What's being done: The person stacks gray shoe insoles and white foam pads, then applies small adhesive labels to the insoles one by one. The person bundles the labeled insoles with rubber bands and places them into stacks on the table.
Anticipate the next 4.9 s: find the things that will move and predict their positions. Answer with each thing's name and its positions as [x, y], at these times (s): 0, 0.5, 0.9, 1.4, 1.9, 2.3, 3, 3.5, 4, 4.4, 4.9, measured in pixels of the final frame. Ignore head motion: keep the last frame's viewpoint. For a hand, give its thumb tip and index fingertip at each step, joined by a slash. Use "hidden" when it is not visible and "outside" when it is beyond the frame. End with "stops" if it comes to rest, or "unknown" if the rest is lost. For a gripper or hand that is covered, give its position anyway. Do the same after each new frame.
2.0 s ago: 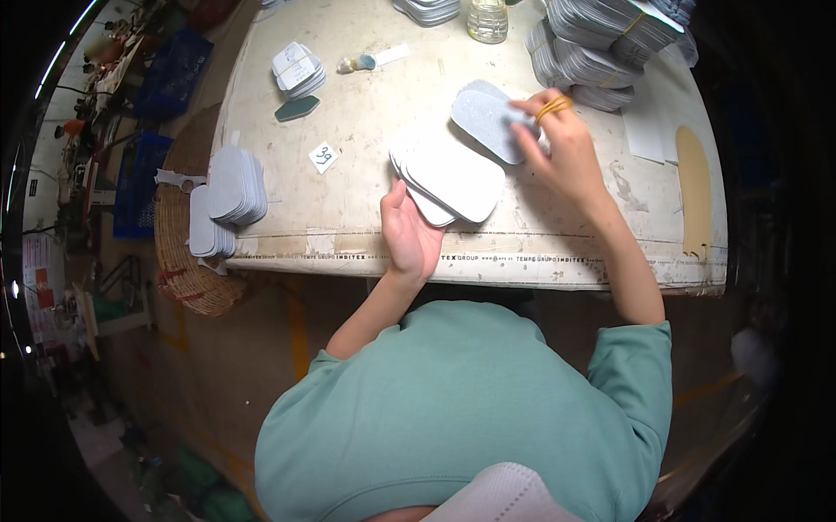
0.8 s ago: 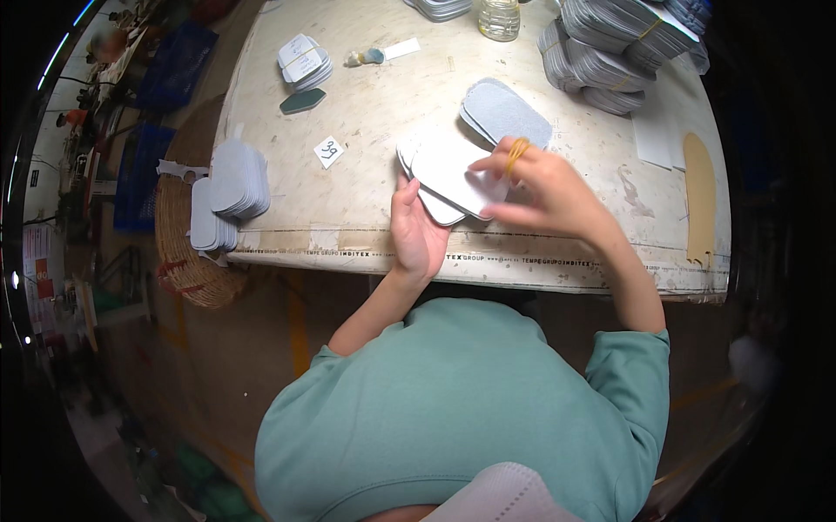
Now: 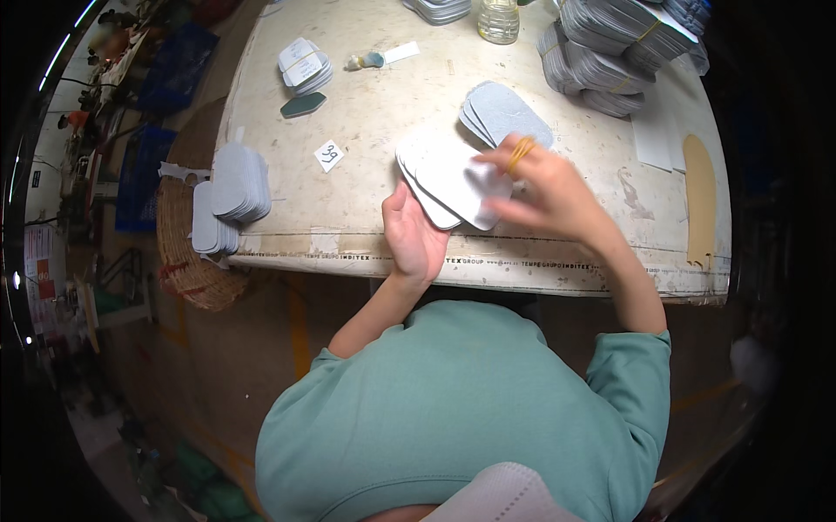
left hand: [393, 181]/[424, 150] [389, 181]/[422, 149] [389, 181]/[423, 150] [391, 182]/[423, 148] [393, 181]/[424, 149] [394, 181]/[425, 149] [389, 184]/[434, 153] [405, 193]/[438, 154] [445, 218]/[455, 164] [450, 224]/[449, 170] [452, 227]/[452, 158]
right hand: [491, 200]/[484, 164] [549, 116]/[544, 96] [473, 221]/[463, 198] [498, 167]/[496, 140] [507, 166]/[490, 146] [488, 149]/[508, 83] [456, 223]/[450, 184] [470, 220]/[466, 197] [553, 93]/[543, 84] [510, 161]/[500, 131] [543, 118]/[527, 97]

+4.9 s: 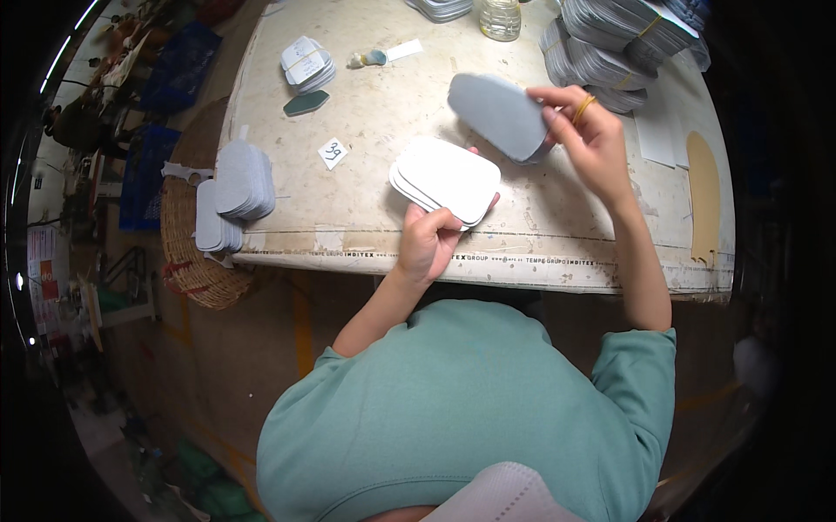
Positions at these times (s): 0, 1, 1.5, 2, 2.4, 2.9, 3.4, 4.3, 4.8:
stack of gray insoles: [507, 128] [507, 128] [507, 128] [507, 128] [507, 128] [478, 150] [474, 195] [453, 168] [457, 187]
left hand: [457, 224]/[455, 155] [464, 210]/[455, 167] [433, 199]/[448, 153] [428, 191]/[428, 145] [452, 197]/[455, 148] [463, 202]/[463, 157] [480, 232]/[458, 141] [476, 187]/[433, 138] [390, 186]/[468, 150]
right hand: [547, 114]/[530, 94] [560, 109]/[553, 97] [494, 190]/[483, 164] [470, 246]/[444, 206] [545, 112]/[550, 82] [496, 147]/[509, 107] [501, 220]/[472, 139] [509, 136]/[489, 95] [493, 188]/[477, 150]

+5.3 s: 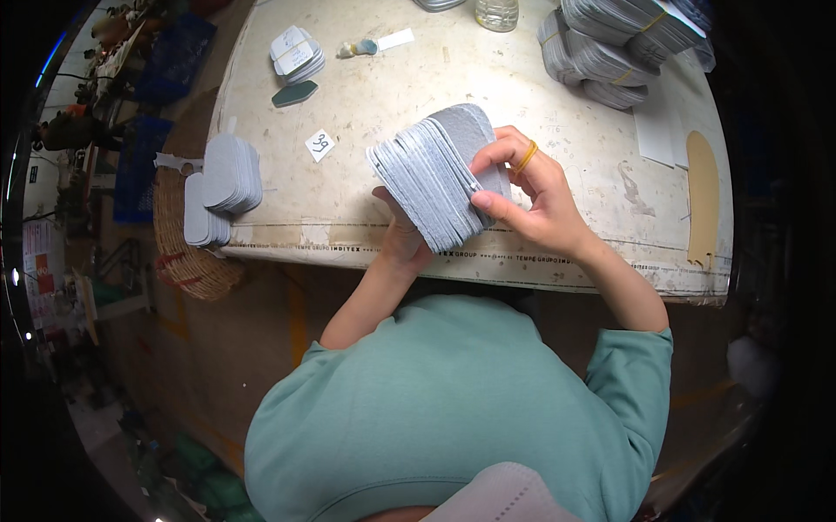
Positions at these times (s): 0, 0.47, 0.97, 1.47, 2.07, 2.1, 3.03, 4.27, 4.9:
stack of gray insoles: [435, 177] [440, 175] [439, 173] [437, 171] [439, 168] [439, 168] [439, 166] [454, 174] [450, 170]
left hand: [378, 184]/[446, 155] [376, 186]/[445, 147] [378, 184]/[442, 154] [376, 182]/[444, 151] [376, 182]/[445, 152] [376, 181]/[445, 152] [373, 179]/[448, 148] [449, 183]/[437, 142] [453, 206]/[434, 143]
right hand: [472, 202]/[474, 173] [487, 174]/[480, 155] [470, 199]/[471, 169] [473, 196]/[467, 172] [471, 203]/[470, 175] [470, 203]/[469, 176] [466, 211]/[464, 190] [505, 169]/[505, 90] [466, 210]/[462, 123]

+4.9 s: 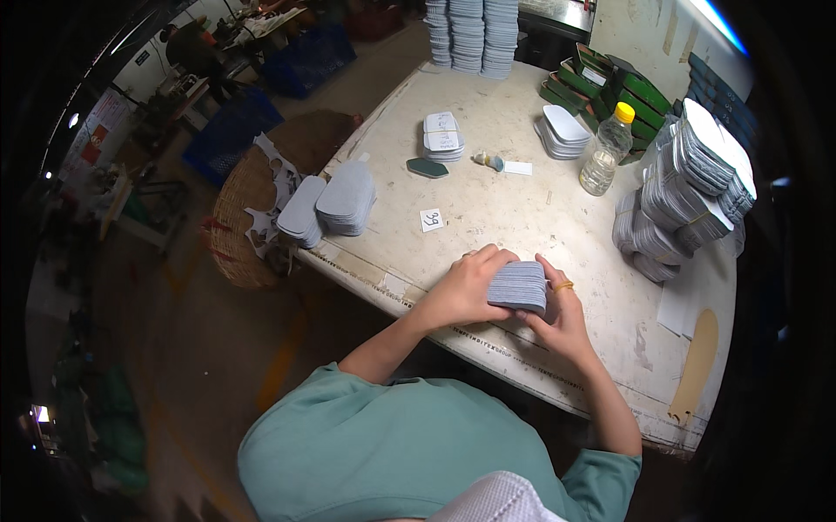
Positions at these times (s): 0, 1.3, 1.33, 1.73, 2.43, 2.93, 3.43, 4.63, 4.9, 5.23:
stack of gray insoles: [517, 286] [422, 237] [405, 221] [322, 184] stops
banded insole bundle with handwriting: [443, 136] [443, 136] [443, 136] [443, 136] [445, 136] [442, 114] [529, 238] [477, 158] [464, 159] [449, 158]
left hand: [508, 313]/[516, 260] [400, 216]/[406, 197] [380, 199]/[384, 182] [299, 164]/[301, 163] [457, 126]/[419, 112] [446, 109]/[434, 104] [534, 217]/[553, 218] [478, 154]/[468, 139] [463, 157]/[436, 130] [473, 147]/[467, 129]
right hand: [516, 320]/[541, 255] [563, 287]/[569, 254] [563, 288]/[568, 256] [531, 312]/[530, 287] [504, 323]/[500, 303] [507, 329]/[499, 305] [555, 282]/[562, 252] [573, 254]/[575, 238] [559, 144]/[567, 132] [557, 132]/[566, 129]

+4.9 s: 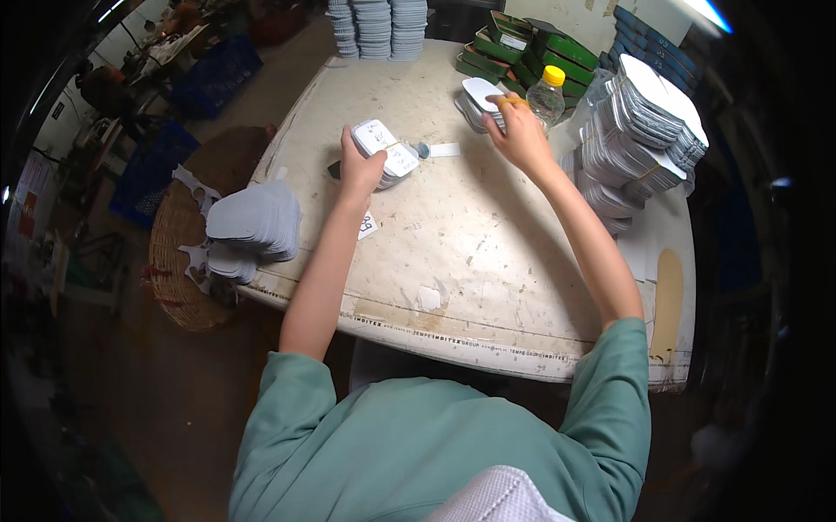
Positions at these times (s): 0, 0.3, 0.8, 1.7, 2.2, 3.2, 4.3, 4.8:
small loose stack of gray insoles: [482, 97] [479, 92] [378, 138] [418, 137] [484, 250] [465, 244] stops
plain banded insole bundle: [475, 116] [475, 116] [475, 116] [467, 103] [513, 188] stops
white label backing sheet: [636, 258] [636, 258] [636, 258] [636, 258] [636, 258] [650, 272] [556, 298] [556, 298]
pink-edged label sheet: [653, 251] [653, 251] [653, 251] [653, 251] [653, 251] [653, 251] [643, 234] [651, 246]
left hand: [384, 150]/[352, 127] [393, 139]/[384, 122] [387, 131]/[413, 129] [428, 153]/[388, 106] [477, 275]/[488, 219] [484, 302]/[502, 263] [506, 373]/[524, 350] [501, 370]/[518, 353]
right hand: [484, 117]/[491, 103] [479, 104]/[489, 99] [400, 163]/[400, 146] [467, 128]/[486, 82] [538, 203]/[548, 168] [644, 293]/[655, 272] [644, 261]/[657, 256] [665, 272]/[672, 266]

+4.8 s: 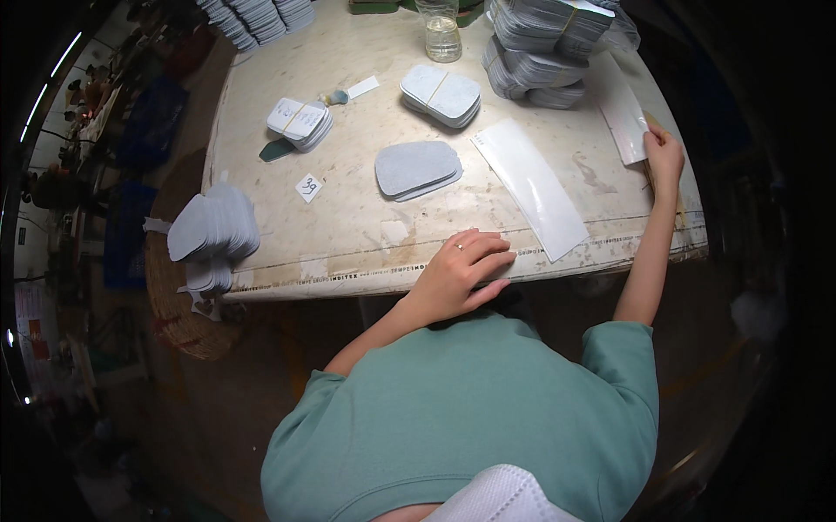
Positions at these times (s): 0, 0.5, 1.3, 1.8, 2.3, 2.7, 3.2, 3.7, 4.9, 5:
white label backing sheet: [530, 188] [530, 188] [510, 195] [482, 189] [482, 192] [462, 176] [468, 176] [468, 177] [476, 181] [471, 186]
pink-edged label sheet: [620, 111] [619, 134] [622, 146] stops
left hand: [501, 282]/[511, 258] [494, 273]/[502, 255] [459, 238]/[444, 191] [432, 216]/[442, 214] [421, 218]/[435, 217] [408, 213]/[414, 207] [414, 218]/[422, 210] [404, 217]/[418, 211] stops
right hand: [645, 134]/[651, 126] [614, 174]/[634, 151] [544, 179]/[540, 171] [459, 205]/[452, 193] [439, 218]/[435, 206] [432, 215]/[426, 201] [430, 215]/[429, 203] [428, 215]/[428, 206] [433, 224]/[431, 171] [462, 224]/[458, 162]

